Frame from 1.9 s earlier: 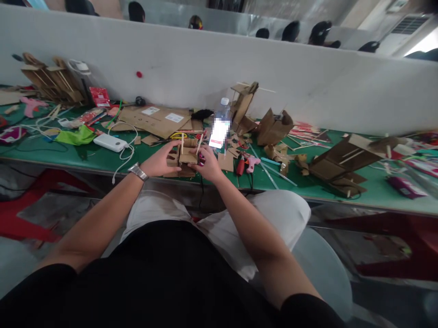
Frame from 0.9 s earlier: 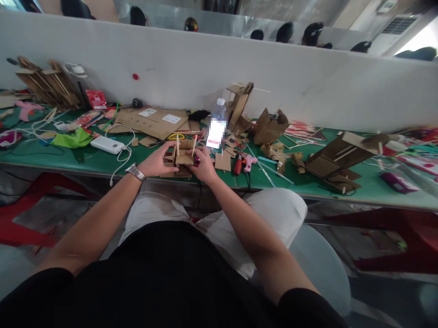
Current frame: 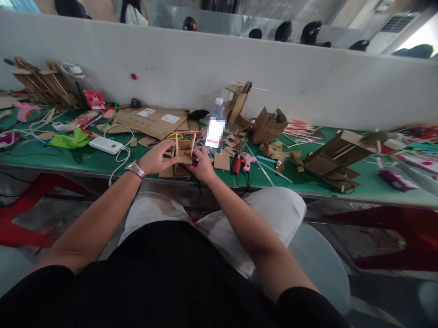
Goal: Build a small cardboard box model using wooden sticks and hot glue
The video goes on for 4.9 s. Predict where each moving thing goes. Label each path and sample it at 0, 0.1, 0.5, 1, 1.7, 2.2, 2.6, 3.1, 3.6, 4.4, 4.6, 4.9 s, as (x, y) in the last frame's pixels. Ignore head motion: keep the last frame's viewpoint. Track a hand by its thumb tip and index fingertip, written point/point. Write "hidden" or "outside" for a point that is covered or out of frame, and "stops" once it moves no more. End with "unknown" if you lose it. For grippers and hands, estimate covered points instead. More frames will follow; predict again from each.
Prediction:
left hand: (179, 158)/(179, 148) (179, 156)/(180, 139) (180, 159)/(184, 131) (179, 155)/(182, 133) (181, 149)/(182, 135) (181, 149)/(180, 136) (180, 150)/(182, 134) (181, 148)/(180, 136) (175, 127)/(179, 140) (207, 131)/(200, 137) (209, 131)/(202, 136) (172, 125)/(180, 107)
right hand: (184, 164)/(186, 154) (184, 163)/(185, 154) (181, 164)/(186, 148) (196, 149)/(189, 128) (189, 151)/(189, 133) (184, 167)/(189, 131) (182, 165)/(190, 132) (184, 157)/(189, 133) (185, 157)/(187, 133) (190, 154)/(189, 136) (190, 154)/(189, 136) (191, 153)/(190, 130)

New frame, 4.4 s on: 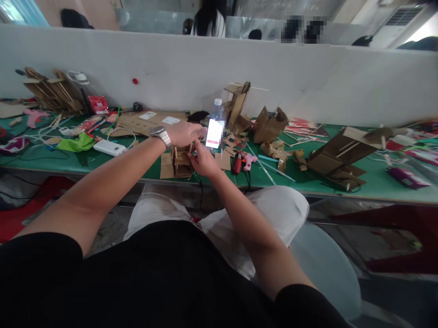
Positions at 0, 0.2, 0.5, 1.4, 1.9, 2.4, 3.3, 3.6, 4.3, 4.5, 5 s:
small cardboard box model with wooden sticks: (181, 160) (182, 160) (181, 158) (180, 155) (178, 156) (182, 160) (183, 170) (182, 170) (185, 162) stops
left hand: (206, 132)/(200, 137) (208, 131)/(202, 137) (171, 127)/(180, 109) (173, 155)/(176, 150) (170, 150)/(177, 155) (176, 162)/(176, 158) (178, 190)/(174, 172) (175, 187)/(173, 185) (167, 180)/(174, 184) stops
right hand: (190, 154)/(189, 137) (190, 154)/(189, 137) (191, 153)/(190, 131) (195, 148)/(195, 131) (192, 158)/(187, 139) (176, 179)/(181, 144) (176, 186)/(176, 153) (174, 189)/(174, 154) (174, 183)/(169, 146) (176, 180)/(167, 146) (181, 178)/(171, 143)

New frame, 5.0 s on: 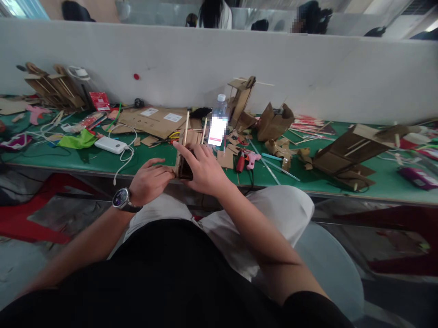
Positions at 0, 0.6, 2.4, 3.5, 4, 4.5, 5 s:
small cardboard box model with wooden sticks: (188, 159) (182, 154) (183, 164) (165, 153) (171, 158) (168, 156) (170, 154)
left hand: (169, 175)/(176, 180) (162, 169)/(165, 174) (188, 141)/(188, 137) (155, 166)/(152, 158) (161, 166)/(155, 156) (157, 164)/(150, 154) (157, 162)/(147, 149)
right hand: (183, 177)/(173, 141) (196, 148)/(199, 129) (194, 135)/(188, 150) (187, 155)/(186, 158) (184, 170)/(188, 176) (182, 169)/(181, 173) (184, 166)/(183, 173)

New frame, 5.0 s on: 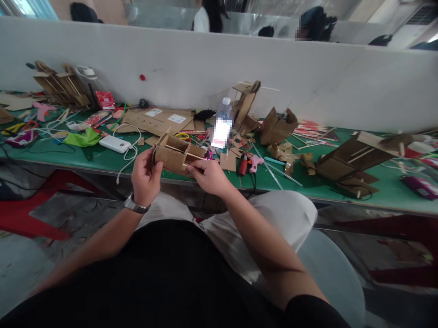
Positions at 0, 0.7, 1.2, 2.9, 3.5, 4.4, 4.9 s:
small cardboard box model with wooden sticks: (174, 155) (172, 154) (172, 155) (168, 158) (166, 161) (162, 158) (163, 158)
left hand: (162, 162)/(152, 149) (158, 167)/(147, 154) (157, 170)/(147, 157) (161, 168)/(149, 140) (151, 164)/(144, 138) (146, 157)/(140, 136) (147, 152)/(145, 140)
right hand: (188, 167)/(186, 174) (186, 170)/(184, 175) (186, 172)/(183, 174) (180, 174)/(182, 174) (180, 177)/(177, 174) (191, 161)/(197, 166) (190, 163)/(194, 168)

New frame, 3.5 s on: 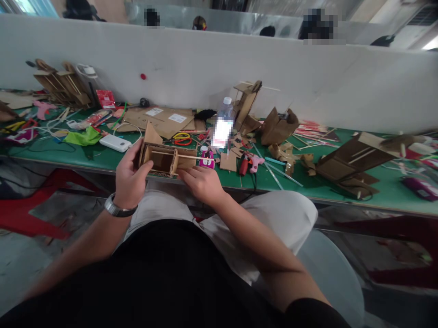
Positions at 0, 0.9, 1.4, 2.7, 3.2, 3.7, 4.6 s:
small cardboard box model with wooden sticks: (166, 160) (162, 158) (163, 157) (160, 155) stops
left hand: (151, 163)/(144, 138) (147, 157)/(141, 136) (147, 151)/(145, 139) (142, 153)/(140, 138) (142, 153)/(140, 138) (142, 154)/(138, 136) (141, 157)/(137, 137)
right hand: (180, 177)/(178, 174) (191, 161)/(198, 166) (190, 162)/(195, 168) (189, 161)/(191, 173) (188, 166)/(192, 175) (188, 161)/(191, 176) (185, 165)/(193, 179)

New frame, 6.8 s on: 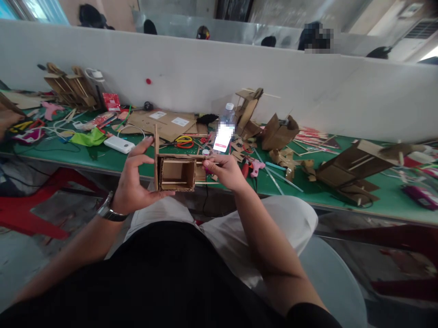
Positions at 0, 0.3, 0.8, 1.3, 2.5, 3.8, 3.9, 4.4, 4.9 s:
small cardboard box model with wooden sticks: (177, 171) (175, 173) (175, 169) (179, 172) (182, 173) (184, 168) stops
left hand: (173, 190)/(155, 160) (176, 195)/(163, 153) (177, 188)/(163, 154) (183, 191)/(171, 152) (187, 191)/(176, 152) unknown
right hand: (202, 161)/(203, 170) (200, 164)/(200, 172) (201, 161)/(205, 162) (186, 171)/(187, 164) (191, 167)/(190, 165) (197, 163)/(196, 159) (197, 164)/(196, 159) (201, 161)/(200, 157) (201, 162)/(198, 156)

